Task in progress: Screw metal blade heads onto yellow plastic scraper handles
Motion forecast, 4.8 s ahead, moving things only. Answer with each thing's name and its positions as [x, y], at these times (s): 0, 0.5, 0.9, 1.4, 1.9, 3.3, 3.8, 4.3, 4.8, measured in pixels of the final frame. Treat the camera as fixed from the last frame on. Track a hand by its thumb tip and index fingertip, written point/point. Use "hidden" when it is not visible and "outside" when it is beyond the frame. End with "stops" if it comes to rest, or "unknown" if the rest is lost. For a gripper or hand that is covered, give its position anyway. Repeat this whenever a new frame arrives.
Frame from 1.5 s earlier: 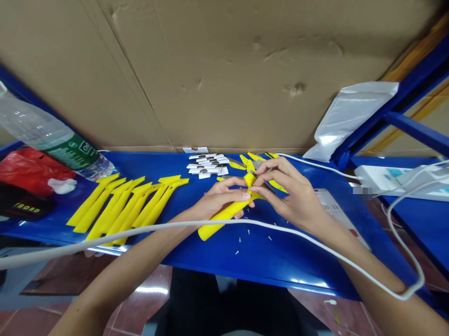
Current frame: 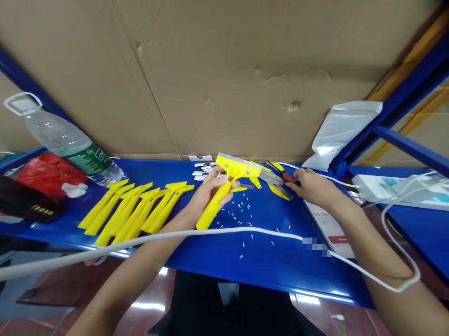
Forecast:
yellow scraper with metal blade: [221, 193] [218, 187] [224, 195] [228, 201] [215, 184] [217, 187] [218, 188] [220, 190] [216, 188]
red and black screwdriver: [288, 177] [298, 153] [281, 158] [273, 169] [288, 163] [278, 176] [278, 179] [278, 177] [276, 144]
left hand: [230, 177]/[227, 168] [227, 169]/[222, 163] [235, 178]/[232, 172] [241, 187]/[240, 179] [222, 166]/[217, 162] [226, 169]/[222, 165] [226, 171]/[221, 166] [230, 172]/[223, 169] [224, 170]/[219, 165]
right hand: [288, 183]/[294, 182] [300, 158]/[301, 153] [277, 167]/[282, 161] [261, 181]/[262, 170] [280, 168]/[290, 163] [272, 181]/[272, 174] [272, 182]/[268, 177] [271, 180]/[275, 172] [268, 148]/[277, 129]

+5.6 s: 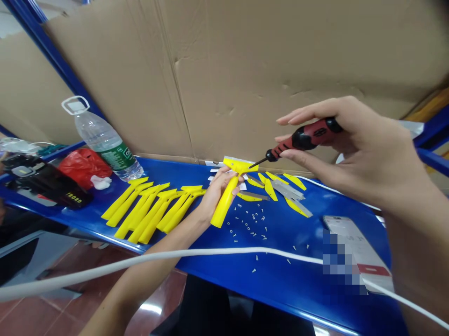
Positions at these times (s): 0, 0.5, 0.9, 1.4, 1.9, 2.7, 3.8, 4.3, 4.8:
red and black screwdriver: [298, 141] [297, 145] [302, 150] [299, 150] [294, 146] [295, 145] [286, 150] [288, 147] [282, 147]
left hand: [238, 173]/[232, 168] [240, 175]/[234, 170] [242, 177]/[236, 171] [242, 177]/[237, 172] [241, 177]/[236, 172] [247, 180]/[242, 177] [242, 178]/[237, 172] stops
right hand: [281, 153]/[286, 127] [286, 162]/[281, 123] [288, 166]/[284, 136] [279, 164]/[290, 142] [272, 166]/[287, 138] [278, 170]/[284, 115] [269, 168]/[276, 141] [268, 167]/[278, 127] [267, 171]/[276, 127]

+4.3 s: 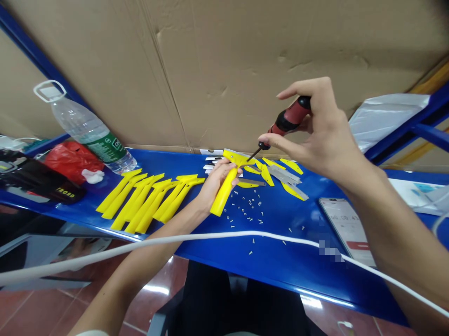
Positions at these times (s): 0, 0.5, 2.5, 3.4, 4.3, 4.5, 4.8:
red and black screwdriver: [283, 124] [277, 124] hidden [294, 110] [268, 137] [268, 129] [271, 130]

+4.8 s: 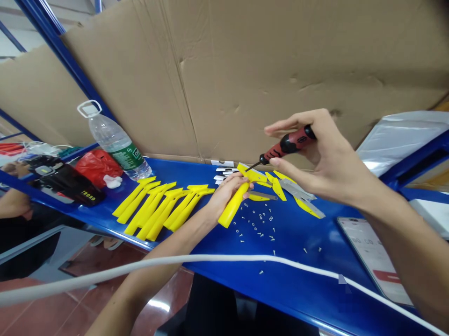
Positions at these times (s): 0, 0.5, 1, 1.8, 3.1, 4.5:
left hand: [250, 178]/[245, 173] [250, 179]/[245, 173] [251, 179]/[246, 174] [253, 182]/[250, 177] [254, 182]/[247, 177] [260, 195]/[250, 180]
right hand: [267, 166]/[276, 133] [268, 160]/[281, 139] [270, 166]/[274, 131] [269, 167]/[280, 123] [268, 169]/[280, 124] [271, 165]/[280, 128]

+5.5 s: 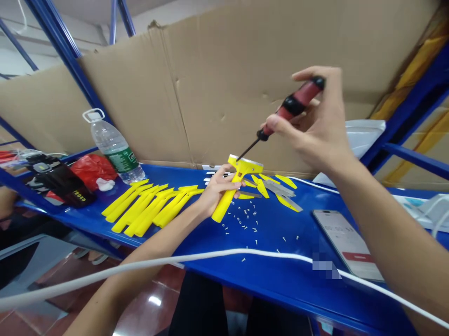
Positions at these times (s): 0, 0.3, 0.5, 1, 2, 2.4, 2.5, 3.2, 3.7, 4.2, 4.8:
yellow scraper with metal blade: [231, 189] [228, 178] [230, 174] [234, 187] [241, 170] [245, 186] [247, 185] [268, 166] [272, 177] [272, 159] [282, 149]
red and black screwdriver: [286, 111] [348, 86] [281, 134] [278, 142] [274, 145] [279, 148] [280, 147] [312, 122] [312, 123] [331, 107] [346, 100]
black and white card sleeve: [213, 167] [213, 167] [213, 167] [213, 167] [213, 167] [213, 167] [213, 167] [213, 167] [214, 167] [203, 146] [234, 159]
left hand: [242, 186]/[236, 168] [237, 175]/[229, 159] [240, 169]/[238, 155] [239, 174]/[256, 172] [250, 178]/[243, 167] [248, 178]/[259, 185] [249, 175]/[258, 186] [209, 168]/[209, 164] [206, 166]/[207, 169] [199, 154]/[194, 157] [231, 168]/[224, 161]
right hand: [266, 124]/[296, 86] [307, 92]/[335, 73] [257, 138]/[275, 142] [256, 161]/[257, 159] [260, 157]/[259, 155] [257, 164]/[280, 159] [259, 163]/[289, 155] [281, 135]/[316, 138] [278, 137]/[298, 144] [292, 119]/[303, 127] [304, 112]/[313, 119]

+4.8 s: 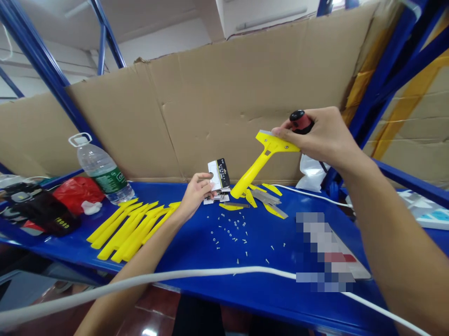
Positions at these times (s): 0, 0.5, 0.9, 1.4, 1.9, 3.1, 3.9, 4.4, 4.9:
yellow scraper with metal blade: [258, 164] [250, 164] [249, 166] [249, 163] [248, 155] hidden [235, 171] [221, 198] [217, 200]
red and black screwdriver: [302, 123] [289, 128] [287, 129] [292, 127] [299, 122] hidden [271, 136] [247, 159] [242, 165]
black and white card sleeve: [218, 175] [220, 185] [216, 192] [207, 190] [202, 189] [207, 183] [212, 188] [214, 194] [212, 189]
left hand: [217, 183]/[211, 176] [224, 199]/[226, 191] [225, 198]/[219, 192] [216, 187]/[219, 194] [209, 183]/[223, 191] [220, 194]/[217, 184] [222, 197]/[221, 189] [226, 202]/[224, 197] [222, 191]/[218, 198]
right hand: [271, 133]/[281, 138] [264, 135]/[275, 142] [262, 137]/[271, 142] [264, 134]/[272, 136] [267, 126]/[273, 129] unknown

